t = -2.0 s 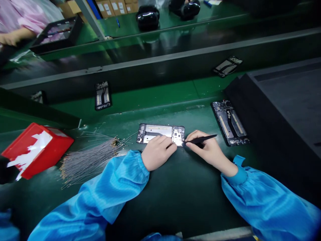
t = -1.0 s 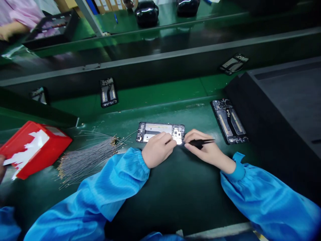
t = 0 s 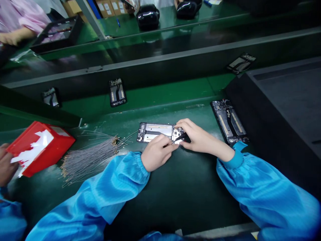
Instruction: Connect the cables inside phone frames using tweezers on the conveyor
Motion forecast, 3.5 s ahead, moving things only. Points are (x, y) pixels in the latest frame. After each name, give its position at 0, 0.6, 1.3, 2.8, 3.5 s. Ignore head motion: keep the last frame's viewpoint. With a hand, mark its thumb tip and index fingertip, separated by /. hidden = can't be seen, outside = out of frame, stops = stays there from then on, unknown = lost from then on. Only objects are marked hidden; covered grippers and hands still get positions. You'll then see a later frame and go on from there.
black tweezers: (183, 137) (180, 135) (175, 134) (171, 132) (170, 132)
open phone frame: (161, 133) (159, 132) (153, 132) (147, 133) (146, 133)
left hand: (172, 148)/(178, 146) (167, 146)/(174, 146) (166, 146)/(173, 146) (164, 141)/(166, 144) (165, 145)/(166, 149)
right hand: (183, 141)/(175, 129) (182, 141)/(173, 130) (180, 142)/(173, 130) (174, 141)/(174, 130) (174, 141)/(173, 132)

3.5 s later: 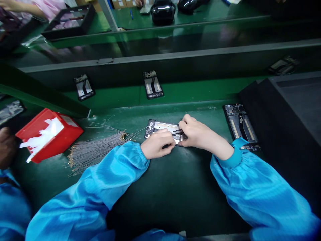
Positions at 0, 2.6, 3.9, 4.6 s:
black tweezers: (179, 132) (180, 143) (175, 131) (176, 131)
open phone frame: (167, 133) (188, 76) stops
open phone frame: (153, 85) (173, 144) (171, 139) (170, 139)
left hand: (173, 145)/(173, 149) (151, 135)/(152, 134) (151, 139)/(151, 141) (151, 140)/(151, 142)
right hand: (181, 142)/(181, 132) (174, 145)/(177, 145) (166, 134)/(165, 135) (166, 134)/(164, 135)

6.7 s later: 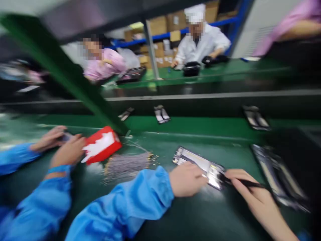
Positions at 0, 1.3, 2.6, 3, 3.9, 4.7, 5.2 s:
black tweezers: (245, 183) (247, 196) (224, 180) (224, 181) (219, 176) (214, 170) (210, 166)
open phone frame: (199, 167) (208, 161) (208, 165) (208, 166) (207, 164) (203, 163) (202, 163)
left hand: (205, 188)/(204, 187) (205, 183)/(203, 184) (211, 179)/(210, 181) (207, 188)/(213, 189) (201, 178)/(207, 184) (199, 178)/(204, 183) (200, 179)/(204, 185)
right hand: (233, 183)/(228, 182) (228, 192)/(226, 190) (220, 185)/(213, 163) (220, 184)/(213, 161) (217, 184)/(211, 160) (212, 182)/(209, 159) (210, 181)/(207, 157)

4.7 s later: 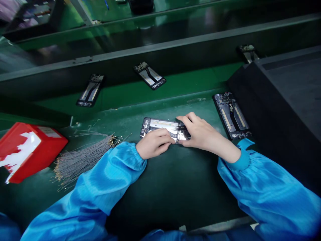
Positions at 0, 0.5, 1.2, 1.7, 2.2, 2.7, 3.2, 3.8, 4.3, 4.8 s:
black tweezers: (183, 129) (179, 127) (178, 127) (174, 128) (175, 131) hidden hidden (168, 133) (164, 141) (166, 124)
open phone frame: (165, 131) (162, 131) (158, 131) (157, 132) (158, 133) (167, 130) (151, 85) (156, 78) stops
open phone frame: (150, 76) (150, 76) (150, 76) (150, 76) (150, 76) (171, 64) (187, 70) (186, 114) (180, 132) (168, 129)
left hand: (169, 143)/(175, 145) (170, 144)/(175, 146) (169, 139)/(173, 140) (170, 139)/(172, 142) (168, 144)/(171, 147) (176, 153)/(184, 144) (169, 105)/(170, 98) (121, 132)/(128, 130) (151, 130)/(153, 133) (152, 130)/(153, 132)
right hand: (182, 140)/(178, 120) (180, 140)/(175, 119) (178, 140)/(174, 125) (179, 139)/(176, 128) (179, 139)/(175, 127) (171, 88)/(180, 81) (183, 87)/(190, 79) (165, 134)/(167, 124) (162, 137)/(162, 135) (161, 127)/(157, 125)

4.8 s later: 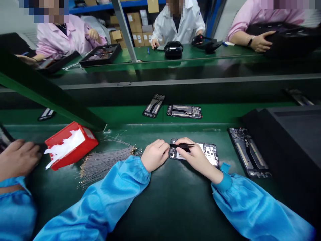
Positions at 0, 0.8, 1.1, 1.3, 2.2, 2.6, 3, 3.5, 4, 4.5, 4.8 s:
black tweezers: (183, 146) (186, 146) (186, 146) (185, 150) (225, 149) (214, 162) (218, 163) (218, 163) (219, 163) (215, 168) (199, 153)
open phone frame: (194, 152) (192, 151) (192, 151) (192, 151) (193, 154) (185, 150) (185, 149) (185, 148) (185, 148) (185, 149) (184, 150)
left hand: (168, 149)/(168, 151) (168, 150)/(167, 154) (168, 151)/(167, 154) (168, 151)/(167, 154) (176, 166)/(172, 167) (187, 164)/(186, 165) (189, 164)/(186, 165) (189, 163)/(186, 165) (189, 163)/(187, 165) (189, 163)/(187, 165) (190, 159)/(188, 161)
right hand: (178, 148)/(175, 145) (180, 149)/(178, 146) (180, 149)/(178, 147) (179, 152)/(176, 150) (215, 152)/(217, 153) (206, 164)/(203, 160) (205, 164)/(203, 162) (204, 165)/(202, 163) (205, 164)/(204, 164) (204, 168)/(202, 168) (198, 160)/(191, 139)

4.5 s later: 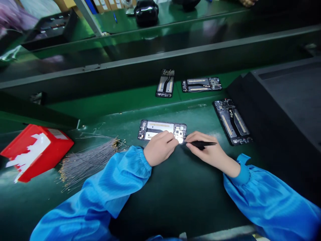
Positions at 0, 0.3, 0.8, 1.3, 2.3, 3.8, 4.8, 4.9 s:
black tweezers: (201, 143) (184, 133) (184, 135) (182, 133) (180, 131) (173, 128) (169, 128) (169, 128)
left hand: (176, 144)/(175, 146) (177, 139)/(176, 141) (175, 147)/(180, 146) (176, 147)/(180, 147) (166, 144)/(174, 145) (165, 142)/(169, 143) (165, 139)/(166, 142) (164, 139)/(165, 142)
right hand: (190, 146)/(188, 147) (185, 139)/(175, 120) (184, 141)/(175, 120) (183, 142)/(173, 121) (182, 142)/(174, 123) (174, 140)/(168, 124) (174, 139)/(170, 128) (174, 139)/(170, 128)

